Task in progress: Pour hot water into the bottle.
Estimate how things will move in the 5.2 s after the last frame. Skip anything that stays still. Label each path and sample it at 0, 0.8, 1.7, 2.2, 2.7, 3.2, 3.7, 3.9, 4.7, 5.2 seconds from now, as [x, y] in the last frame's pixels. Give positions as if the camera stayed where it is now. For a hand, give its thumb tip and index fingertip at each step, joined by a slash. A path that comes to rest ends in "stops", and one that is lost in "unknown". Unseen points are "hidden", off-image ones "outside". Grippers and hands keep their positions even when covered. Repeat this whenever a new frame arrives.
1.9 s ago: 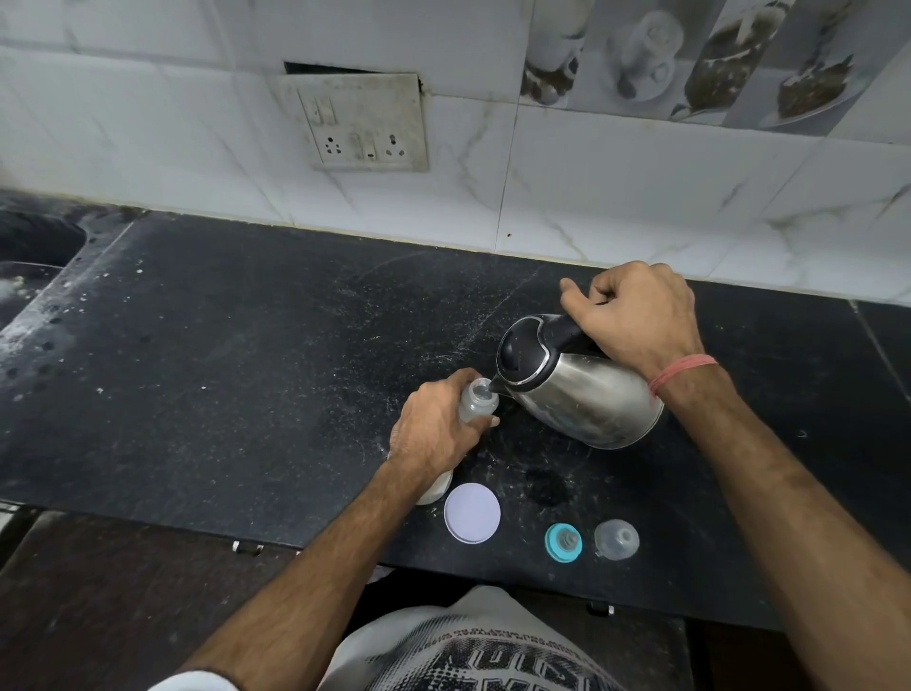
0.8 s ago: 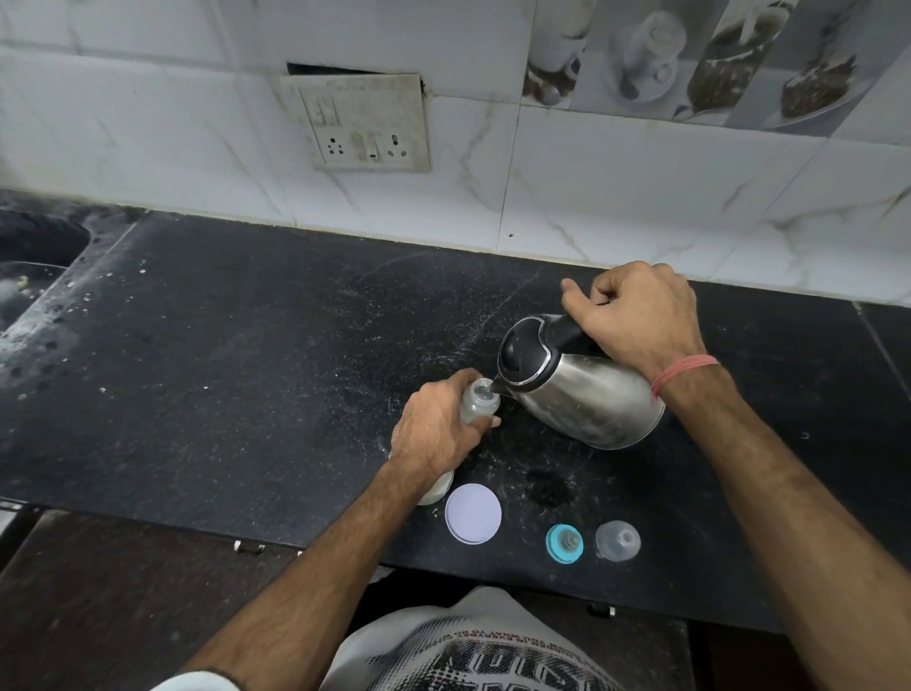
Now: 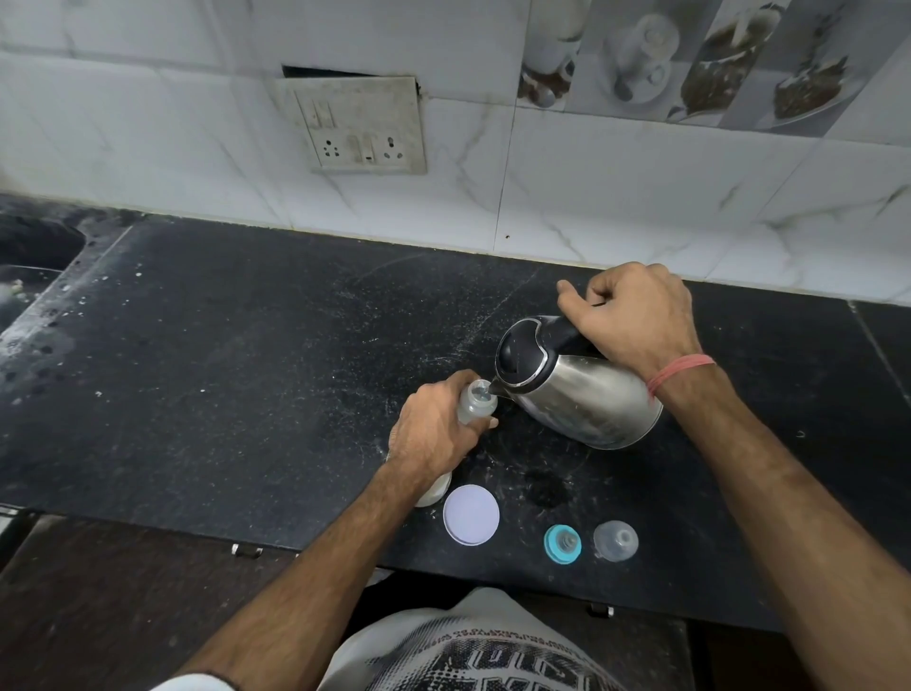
left hand: [496, 415]/[480, 388] [495, 414]/[480, 387] [493, 414]/[479, 384] [493, 416]/[463, 352] stops

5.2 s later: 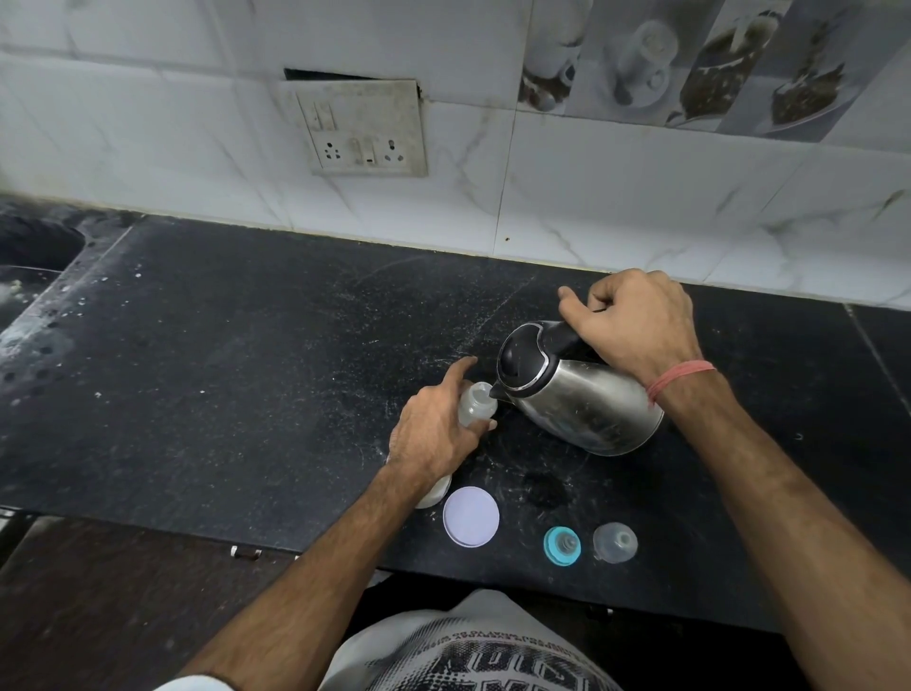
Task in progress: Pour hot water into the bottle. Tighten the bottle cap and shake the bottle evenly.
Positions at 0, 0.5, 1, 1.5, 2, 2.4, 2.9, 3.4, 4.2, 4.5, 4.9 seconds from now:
clear baby bottle: [477, 406] [477, 405] [477, 404] [477, 403] [515, 434] [537, 480] [538, 496] [532, 500] stops
teal bottle ring with nipple: [562, 546] [562, 546] [562, 546] [562, 546] [562, 546] [562, 546] [560, 543] [543, 489] stops
left hand: [493, 421]/[467, 354] [494, 420]/[467, 354] [499, 416]/[466, 353] [500, 418]/[475, 353] [535, 448]/[508, 382] [560, 501]/[534, 427] [556, 516]/[540, 458] [549, 509]/[540, 470] [536, 507]/[539, 469] stops
right hand: [566, 289]/[615, 329] [564, 288]/[613, 330] [601, 296]/[634, 349] [644, 308]/[661, 366] [674, 321]/[667, 349] [605, 479]/[618, 470] [565, 542]/[565, 527] [549, 499]/[548, 477] [531, 504]/[549, 474] [512, 493]/[561, 476] [511, 477]/[566, 485]

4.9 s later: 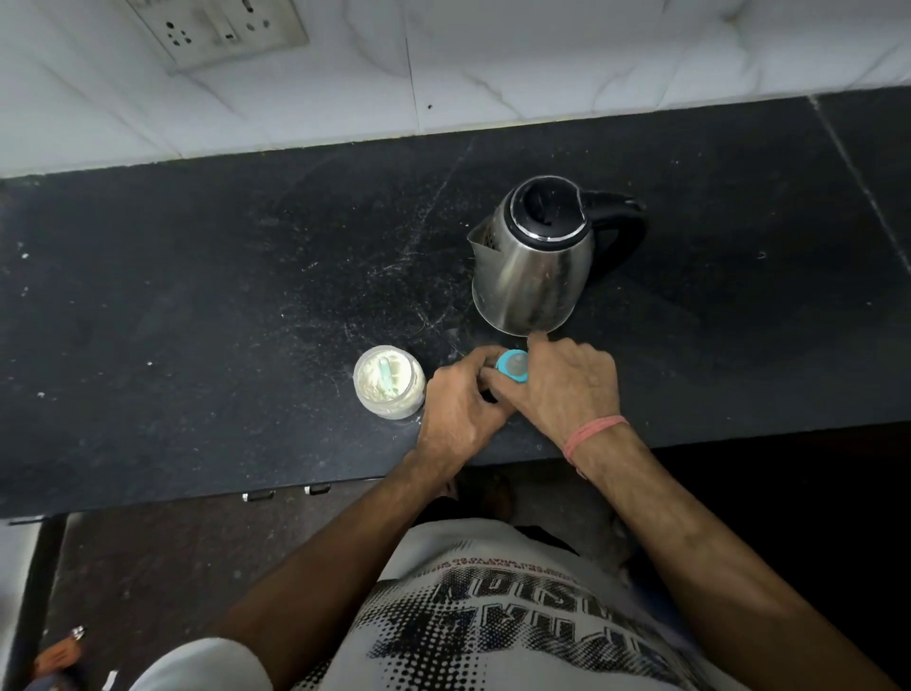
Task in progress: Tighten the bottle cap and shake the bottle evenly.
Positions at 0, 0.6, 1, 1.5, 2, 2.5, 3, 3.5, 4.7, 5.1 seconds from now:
clear dome bottle cap: hidden hidden hidden hidden hidden hidden hidden [592, 401] [522, 373] [518, 358]
left hand: [517, 391]/[511, 357] [520, 389]/[511, 359] [510, 393]/[512, 356] [516, 399]/[516, 358] [512, 398]/[511, 361] [522, 401]/[503, 374] [510, 400]/[509, 358] [531, 400]/[509, 350] [502, 391]/[510, 354] [514, 390]/[508, 345]
right hand: [479, 370]/[536, 362] [493, 374]/[515, 350] [490, 380]/[527, 358] [489, 386]/[534, 365] [496, 369]/[542, 391] [502, 349]/[533, 365] [495, 371]/[529, 371] [555, 396]/[580, 382] [496, 387]/[509, 346] [503, 379]/[514, 326]

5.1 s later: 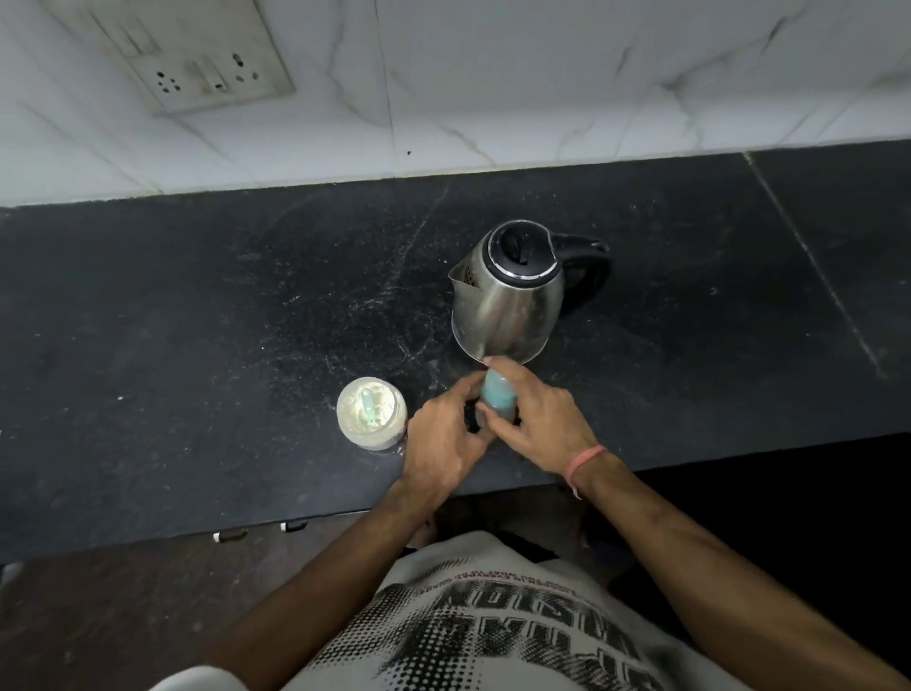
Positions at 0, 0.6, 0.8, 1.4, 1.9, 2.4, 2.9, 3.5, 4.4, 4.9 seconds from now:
clear baby bottle: [492, 413] [575, 384] [589, 368] [600, 350] [580, 403] [587, 393] [584, 382] [599, 332] [577, 386] [587, 436]
teal bottle ring with nipple: [498, 392] [612, 343] [627, 327] [642, 312] [598, 344] [599, 337] [618, 331] [646, 296] [616, 359] [601, 382]
clear dome bottle cap: [498, 385] [624, 332] [639, 317] [654, 303] [602, 330] [603, 322] [626, 319] [658, 287] [629, 352] [604, 367]
left hand: [495, 416]/[488, 372] [547, 442]/[508, 391] [549, 442]/[505, 389] [560, 452]/[509, 388] [561, 447]/[496, 383] stops
right hand: [484, 406]/[494, 355] [586, 343]/[607, 313] [600, 331]/[610, 301] [611, 324]/[619, 287] [580, 349]/[587, 307] [586, 330]/[586, 302] [585, 348]/[587, 307] [614, 287]/[627, 275] [593, 347]/[580, 355] [593, 363]/[590, 343]

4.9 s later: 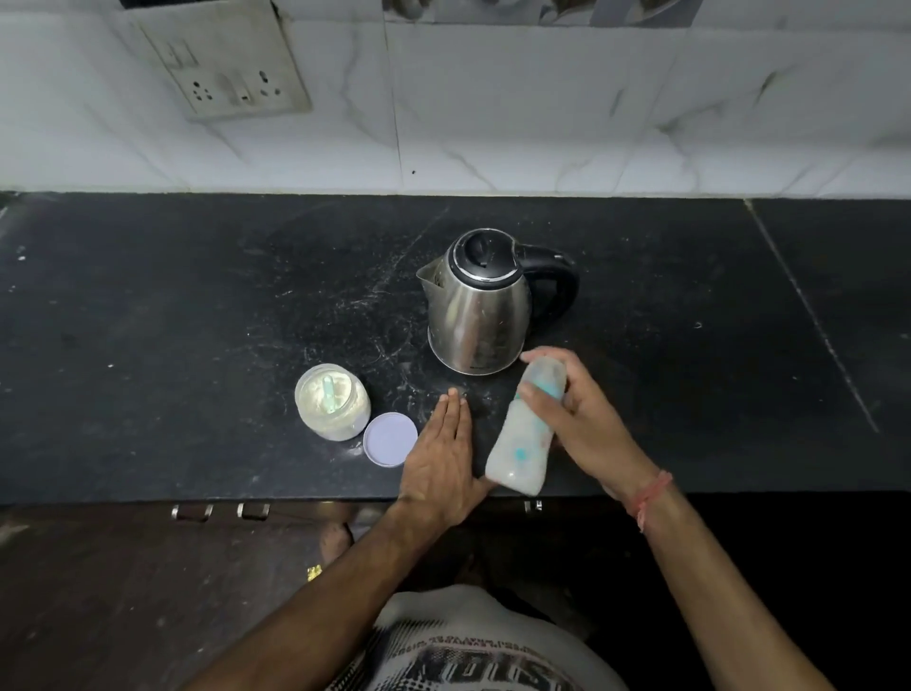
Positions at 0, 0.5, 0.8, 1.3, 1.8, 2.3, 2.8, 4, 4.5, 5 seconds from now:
clear baby bottle: [522, 442] [546, 414] [520, 428] [527, 439] [531, 395] [519, 460] [541, 427] [533, 438] [545, 395] [543, 413]
teal bottle ring with nipple: [542, 389] [582, 376] [546, 377] [546, 386] [565, 360] [527, 405] [565, 379] [552, 388] [575, 358] [575, 371]
clear dome bottle cap: [547, 375] [596, 363] [553, 364] [554, 371] [579, 348] [530, 385] [576, 364] [562, 373] [590, 344] [587, 358]
right hand: [534, 368]/[537, 351] [559, 367]/[557, 360] [529, 363]/[530, 361] [526, 371]/[528, 370] [540, 346]/[542, 358] [506, 380]/[513, 383] [549, 359]/[546, 370] [546, 365]/[540, 366] [563, 338]/[557, 339] [564, 365]/[552, 357]

